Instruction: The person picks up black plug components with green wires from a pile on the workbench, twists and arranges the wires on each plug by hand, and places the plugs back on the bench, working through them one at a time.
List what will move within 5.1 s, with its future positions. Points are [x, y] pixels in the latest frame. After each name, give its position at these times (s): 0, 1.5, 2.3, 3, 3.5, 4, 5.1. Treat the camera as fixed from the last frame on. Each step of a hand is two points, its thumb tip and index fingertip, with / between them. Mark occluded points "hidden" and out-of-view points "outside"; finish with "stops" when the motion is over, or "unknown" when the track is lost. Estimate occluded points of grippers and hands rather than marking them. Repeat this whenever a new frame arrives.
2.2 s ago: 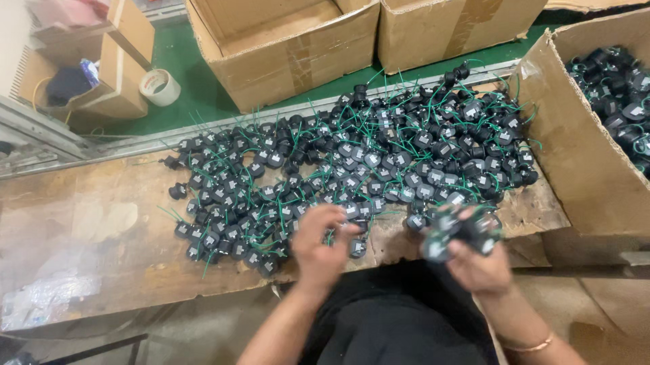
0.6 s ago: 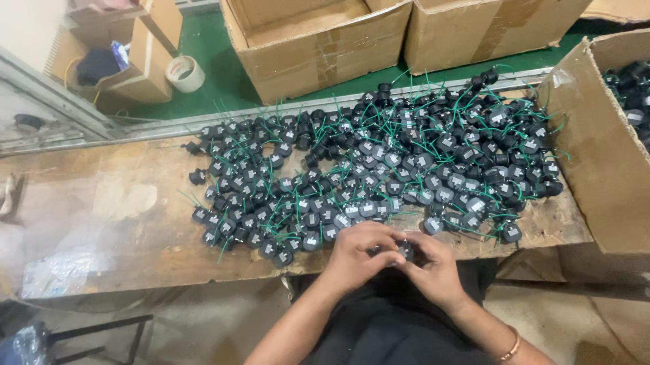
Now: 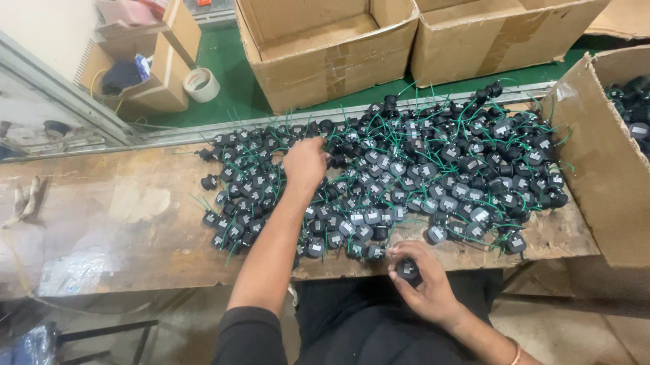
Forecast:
bunch of black plugs with green wires: [407, 270] [413, 262] [402, 285] [425, 281] [416, 271] [402, 287] [430, 260]
left hand: [330, 149]/[323, 139] [331, 193]/[334, 189] [401, 276]/[396, 269] [349, 211]/[339, 203] [367, 232]/[359, 226] [396, 276]/[383, 264] [338, 212]/[343, 206]
right hand: [394, 274]/[398, 253] [394, 271]/[393, 246] [390, 297]/[390, 271] [396, 284]/[416, 279] [398, 285]/[398, 247] [383, 295]/[387, 274] [428, 268]/[423, 242]

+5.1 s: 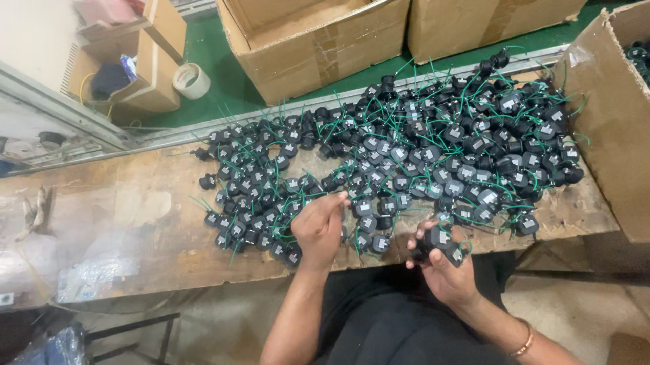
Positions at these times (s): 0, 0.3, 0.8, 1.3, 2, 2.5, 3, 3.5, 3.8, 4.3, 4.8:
bunch of black plugs with green wires: [438, 245] [425, 255] [417, 264] [426, 255] [434, 246] [426, 248] [425, 251] [429, 250] [420, 251] [417, 253] [423, 250]
left hand: [340, 204]/[344, 197] [403, 236]/[408, 230] [396, 260]/[379, 251] [345, 198]/[345, 191] [348, 201]/[347, 194] [406, 246]/[402, 238] [404, 257]/[395, 251] [327, 186]/[320, 185] [330, 188]/[327, 184] [399, 249]/[403, 242] [394, 246]/[375, 243]
right hand: [436, 254]/[430, 227] [418, 261]/[414, 228] [410, 273]/[405, 250] [430, 263]/[420, 238] [440, 255]/[431, 232] [421, 260]/[422, 225] [417, 265]/[420, 233] [424, 265]/[425, 231] [418, 264]/[414, 225] [412, 269]/[408, 223] [415, 269]/[420, 223]

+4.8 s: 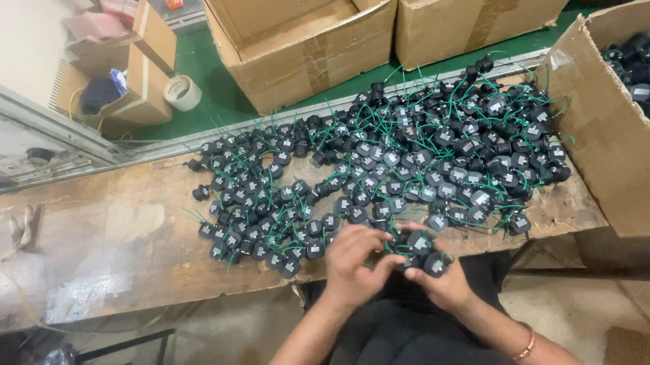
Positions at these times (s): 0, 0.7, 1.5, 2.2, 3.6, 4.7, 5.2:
bunch of black plugs with green wires: hidden hidden [411, 264] [403, 258] [396, 268] [423, 266] [411, 264]
left hand: [391, 250]/[372, 248] [347, 218]/[356, 208] [364, 202]/[348, 201] [384, 244]/[392, 236] [400, 263]/[389, 254] [360, 199]/[354, 191] [397, 244]/[402, 232]
right hand: [413, 272]/[416, 227] [609, 149]/[645, 107] [395, 275]/[401, 256] [392, 271]/[386, 249] [390, 280]/[390, 264] [394, 271]/[411, 266] [394, 275]/[395, 249]

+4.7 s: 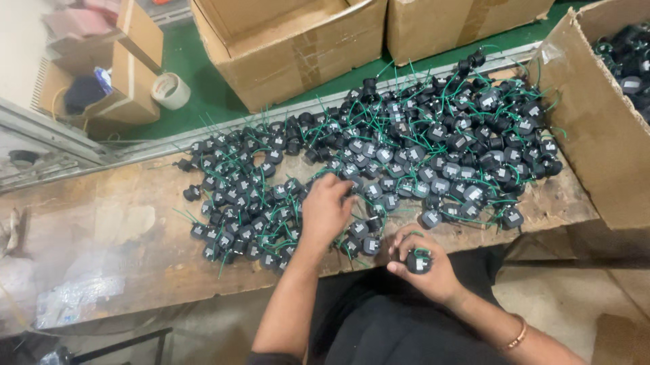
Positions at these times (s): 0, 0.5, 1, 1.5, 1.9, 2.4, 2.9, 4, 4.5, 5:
bunch of black plugs with green wires: [417, 262] [405, 260] [404, 258] [422, 247] [409, 245] [413, 256] hidden hidden hidden hidden
left hand: [354, 196]/[348, 188] [391, 240]/[396, 228] [395, 240]/[383, 235] [345, 189]/[351, 180] [387, 232]/[395, 225] [389, 259]/[371, 253] [326, 268]/[338, 249] [392, 242]/[405, 233] [386, 250]/[366, 245] [339, 180]/[336, 177]
right hand: [389, 267]/[405, 262] [389, 271]/[390, 245] [389, 260]/[389, 239] [403, 251]/[405, 231] [409, 252]/[401, 222] [408, 263]/[404, 241] [634, 125]/[644, 110] [387, 267]/[381, 243] [387, 275]/[392, 256] [393, 262]/[394, 236]

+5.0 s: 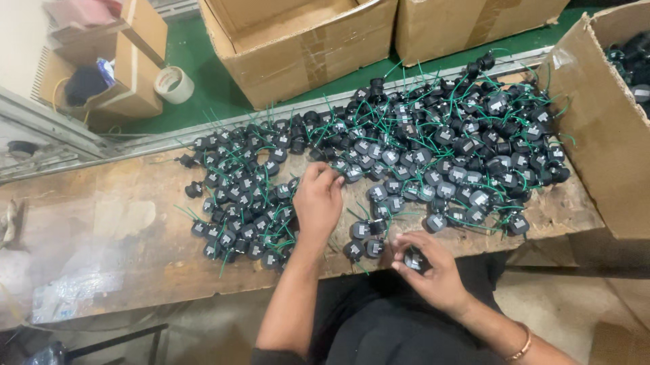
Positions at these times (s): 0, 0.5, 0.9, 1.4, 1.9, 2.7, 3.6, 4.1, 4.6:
cardboard box filled with plugs: [603, 120] [603, 120] [603, 120] [603, 120] [603, 120] outside hidden hidden hidden
bunch of black plugs with green wires: [414, 260] [408, 263] [402, 271] [411, 250] [401, 256] hidden hidden hidden hidden
left hand: [343, 180]/[340, 177] [395, 261]/[398, 253] [367, 233]/[354, 229] [325, 192]/[329, 179] [392, 255]/[382, 245] [372, 239]/[367, 235] [343, 164]/[349, 159] [345, 270]/[353, 263] [369, 248]/[368, 244]
right hand: [395, 265]/[397, 239] [393, 275]/[391, 260] [387, 282]/[389, 267] [392, 266]/[390, 234] [388, 269]/[389, 251] [586, 118]/[634, 105] unknown

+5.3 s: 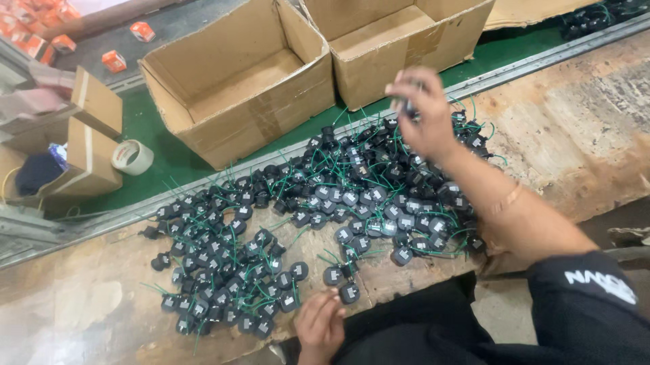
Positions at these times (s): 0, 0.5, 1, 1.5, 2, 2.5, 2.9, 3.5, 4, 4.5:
empty taped cardboard box: [401, 43] [400, 31] [587, 82] [537, 138] stops
black plug with green wires: [408, 106] [425, 143] [442, 182] [461, 223] [377, 303] [381, 316] [386, 317] [560, 143] hidden hidden
black plug with green wires: [349, 293] [349, 293] [349, 293] [349, 293] [349, 293] [349, 293] [349, 293] [346, 284] [378, 310] [380, 311]
left hand: [340, 304]/[334, 297] [340, 300]/[343, 288] [342, 297]/[343, 280] [331, 284]/[331, 274] [370, 300]/[360, 295] [369, 313]/[366, 308] [370, 318]/[372, 311] [357, 277]/[348, 259] [371, 296]/[368, 293] [361, 286]/[345, 283]
right hand: [402, 110]/[390, 92] [429, 35]/[445, 13] [543, 70]/[555, 55] [456, 239]/[443, 215] [374, 320]/[364, 292] [377, 336]/[370, 308] [384, 333]/[370, 313] [550, 160]/[561, 128] [381, 324]/[367, 288] [375, 321]/[369, 304]

